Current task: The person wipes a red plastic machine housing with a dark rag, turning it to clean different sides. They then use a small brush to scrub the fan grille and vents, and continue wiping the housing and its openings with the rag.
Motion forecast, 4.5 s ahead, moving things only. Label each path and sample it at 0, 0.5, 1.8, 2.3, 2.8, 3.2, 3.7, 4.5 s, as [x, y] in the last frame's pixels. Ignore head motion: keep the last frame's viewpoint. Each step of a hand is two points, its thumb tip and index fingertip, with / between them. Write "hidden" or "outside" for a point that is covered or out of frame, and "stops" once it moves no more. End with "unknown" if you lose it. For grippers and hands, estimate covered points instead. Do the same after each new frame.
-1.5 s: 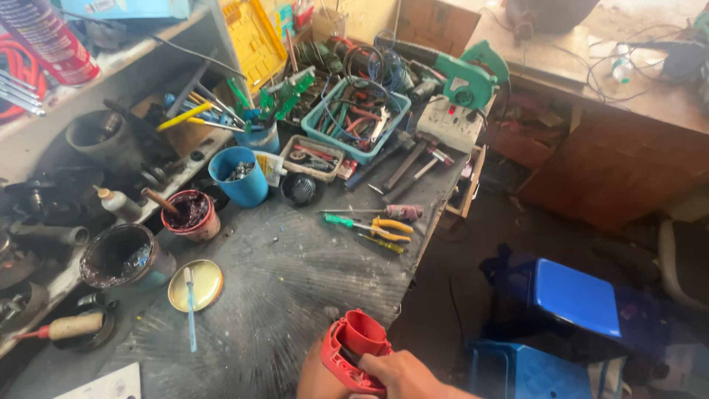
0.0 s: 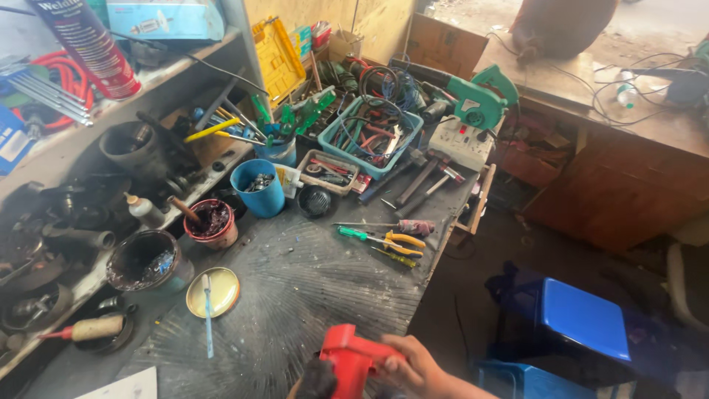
red plastic machine housing with fan grille: [350, 358] [342, 339] [342, 338] [342, 338] [342, 338] [342, 338] [342, 338] [341, 348]
dark rag: [317, 379] [310, 386] outside outside outside outside outside [283, 397]
left hand: [376, 364]/[370, 333] [345, 354]/[338, 333] [342, 371]/[340, 355] [353, 383]/[347, 364] [407, 388]/[398, 364] outside [277, 385]/[287, 379] [267, 392]/[261, 373]
right hand: [390, 362]/[375, 351] [352, 324]/[343, 307] outside outside [376, 355]/[365, 367] [388, 388]/[362, 391] outside/[355, 398] [335, 371]/[307, 324]

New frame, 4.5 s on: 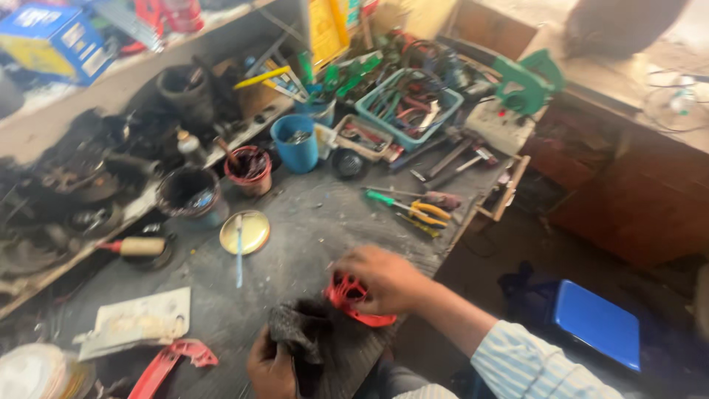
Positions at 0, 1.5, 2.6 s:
red plastic machine housing with fan grille: [359, 297] [333, 295] [341, 304]
dark rag: [301, 332] [291, 286] hidden
left hand: [287, 325]/[283, 309] [318, 289]/[279, 277] [375, 337]/[360, 327]
right hand: [355, 311]/[334, 266] [328, 284]/[329, 264] [351, 304]/[343, 285]

